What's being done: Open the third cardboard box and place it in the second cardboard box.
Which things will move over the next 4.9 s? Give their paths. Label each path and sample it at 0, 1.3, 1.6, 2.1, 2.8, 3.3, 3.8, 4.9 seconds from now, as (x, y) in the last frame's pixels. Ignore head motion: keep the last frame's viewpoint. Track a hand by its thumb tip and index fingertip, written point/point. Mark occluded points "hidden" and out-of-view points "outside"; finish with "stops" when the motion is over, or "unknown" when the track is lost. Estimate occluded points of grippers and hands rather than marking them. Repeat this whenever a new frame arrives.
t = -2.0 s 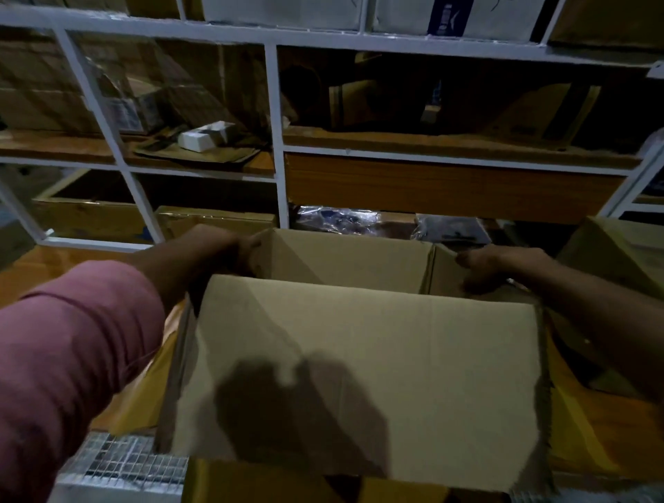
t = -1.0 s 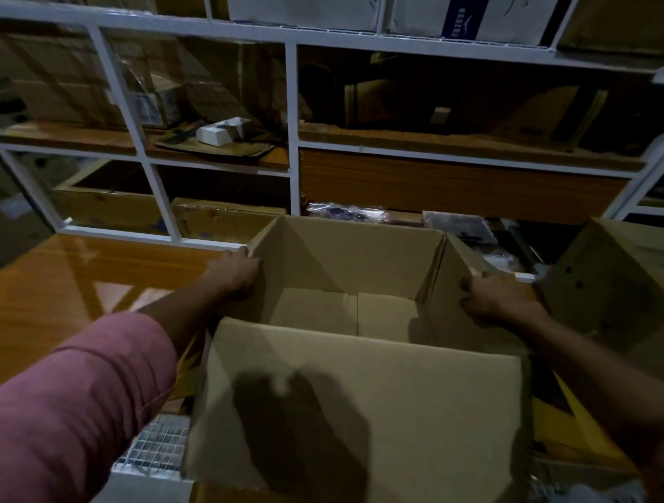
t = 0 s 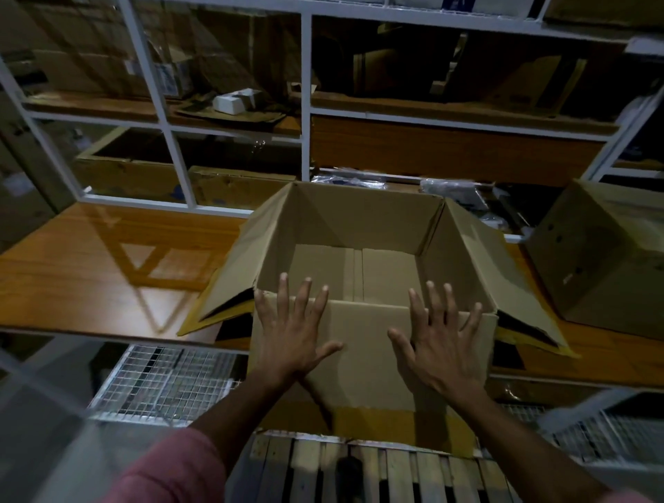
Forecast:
large plain cardboard box: (368, 296) (319, 272) stops
Harpic cardboard box: (604, 259) (604, 259) (604, 259) outside outside outside outside outside
left hand: (342, 341)/(319, 289) outside/(638, 275) outside outside outside outside outside outside
right hand: (394, 332)/(415, 292) outside outside outside outside outside outside outside

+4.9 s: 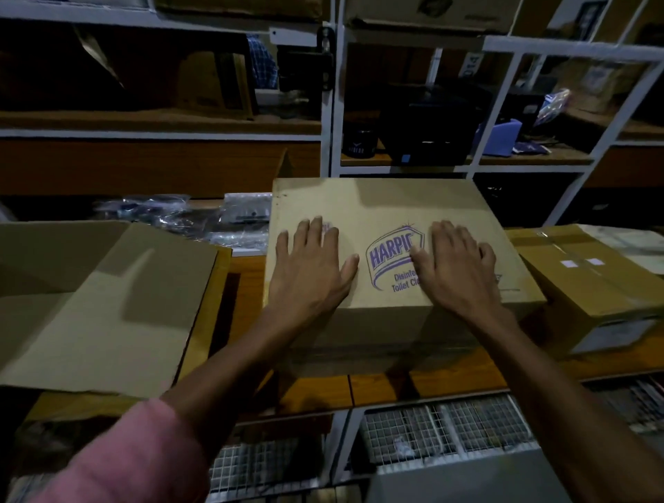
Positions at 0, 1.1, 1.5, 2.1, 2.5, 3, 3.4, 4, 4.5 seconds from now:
Harpic cardboard box: (392, 275) (381, 316) (376, 310) (376, 307) (390, 304) (373, 320) (377, 321) (369, 319) (363, 319)
left hand: (354, 253)/(332, 225) (358, 327)/(354, 302) (288, 287)/(276, 265) (272, 275)/(274, 263) (319, 196)/(305, 209) (387, 328)/(372, 341) (369, 358)/(352, 342) (354, 320)/(333, 327) (353, 319)/(338, 329)
right hand: (418, 245)/(437, 224) (380, 300)/(385, 300) (344, 296)/(354, 275) (334, 270)/(348, 251) (362, 186)/(376, 211) (386, 321)/(376, 313) (377, 343)/(381, 341) (460, 293)/(487, 267) (482, 307)/(485, 291)

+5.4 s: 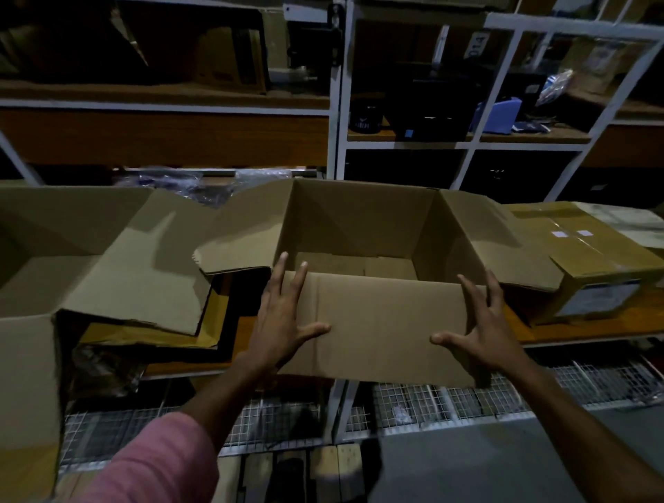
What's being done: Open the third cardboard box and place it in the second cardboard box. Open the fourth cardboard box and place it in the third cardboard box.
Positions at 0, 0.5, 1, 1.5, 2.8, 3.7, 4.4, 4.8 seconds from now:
Harpic cardboard box: (376, 275) (375, 265) (383, 198) (119, 101) outside outside outside outside
left hand: (333, 328)/(303, 261) (323, 312)/(297, 239) (310, 273)/(267, 162) (48, 225)/outside outside outside (95, 321)/(104, 272) (350, 342)/(356, 294)
right hand: (431, 337)/(459, 275) (431, 328)/(463, 267) (456, 288)/(517, 208) (265, 220)/(330, 108) outside outside (87, 312)/(153, 272) (370, 345)/(418, 321)

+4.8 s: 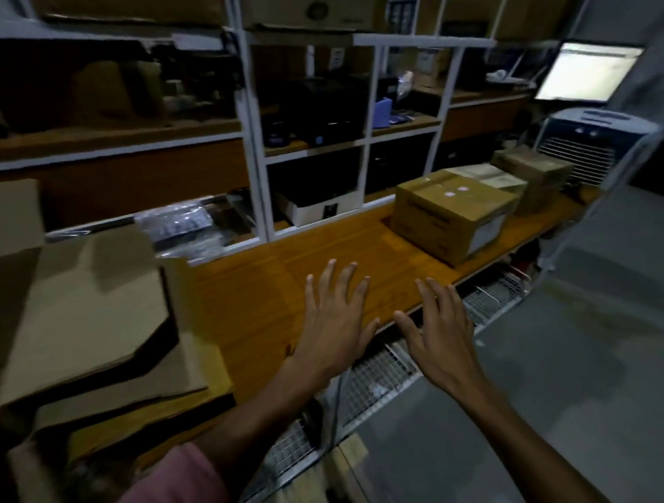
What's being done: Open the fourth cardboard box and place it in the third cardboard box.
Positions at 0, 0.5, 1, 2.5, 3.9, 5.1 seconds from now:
yellow-brown Crompton cardboard box: (453, 216) (453, 216) (453, 216) (405, 206) (384, 251) (366, 264)
left hand: (377, 320)/(363, 280) (428, 266)/(421, 236) (439, 224)/(439, 207) (433, 217)/(429, 199) (397, 255)/(380, 246) (369, 253)/(355, 247)
right hand: (400, 312)/(419, 282) (445, 261)/(455, 248) (444, 209)/(454, 206) (443, 215)/(447, 203) (441, 236)/(449, 238) (397, 246)/(394, 239)

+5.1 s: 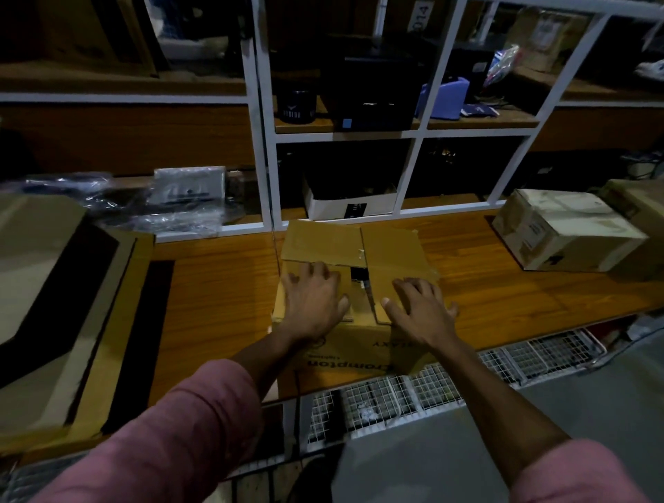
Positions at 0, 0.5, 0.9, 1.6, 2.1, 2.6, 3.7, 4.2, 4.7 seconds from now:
yellow-brown Crompton cardboard box: (355, 299) (321, 298) (290, 298) (293, 294) (287, 290) (289, 289) (298, 302) (302, 308) (296, 290)
left hand: (347, 296)/(336, 280) (294, 285)/(275, 272) (281, 295)/(271, 284) (294, 297)/(289, 281) (288, 291)/(285, 280) (287, 292)/(284, 281) (299, 309)/(293, 291) (288, 289)/(268, 249) (278, 254)/(259, 214)
right hand: (387, 298)/(395, 281) (348, 297)/(357, 275) (309, 299)/(321, 281) (290, 329)/(286, 305) (342, 285)/(360, 258) (360, 280)/(375, 277) (376, 297)/(377, 294) (325, 297)/(321, 286) (304, 253)/(303, 229)

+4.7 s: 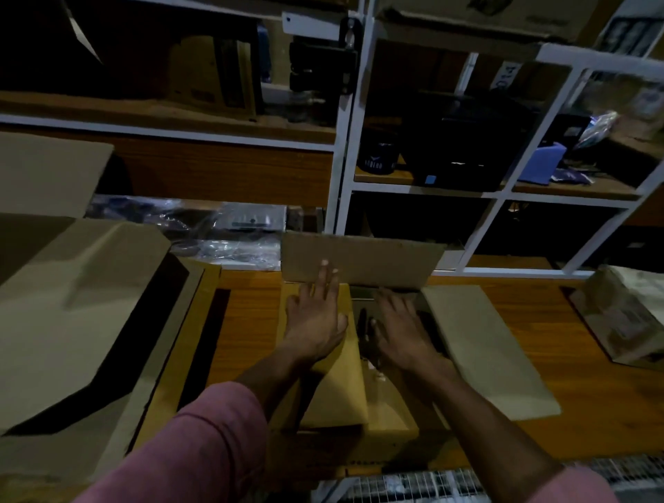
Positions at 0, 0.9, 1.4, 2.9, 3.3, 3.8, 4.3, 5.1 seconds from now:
yellow-brown Crompton cardboard box: (363, 358) (370, 352) (371, 347) (359, 327) (359, 327) (349, 349) (358, 353) (368, 334)
left hand: (348, 314)/(334, 269) (360, 298)/(337, 281) (372, 333)/(371, 326) (300, 305)/(293, 291) (322, 271)/(313, 292) (352, 369)/(347, 371) (341, 389)/(331, 373) (338, 378)/(331, 369)
right hand: (377, 317)/(376, 289) (378, 292)/(373, 280) (375, 347)/(369, 337) (345, 320)/(354, 320) (357, 276)/(364, 292) (374, 362)/(376, 352) (379, 393)/(371, 377) (412, 387)/(403, 369)

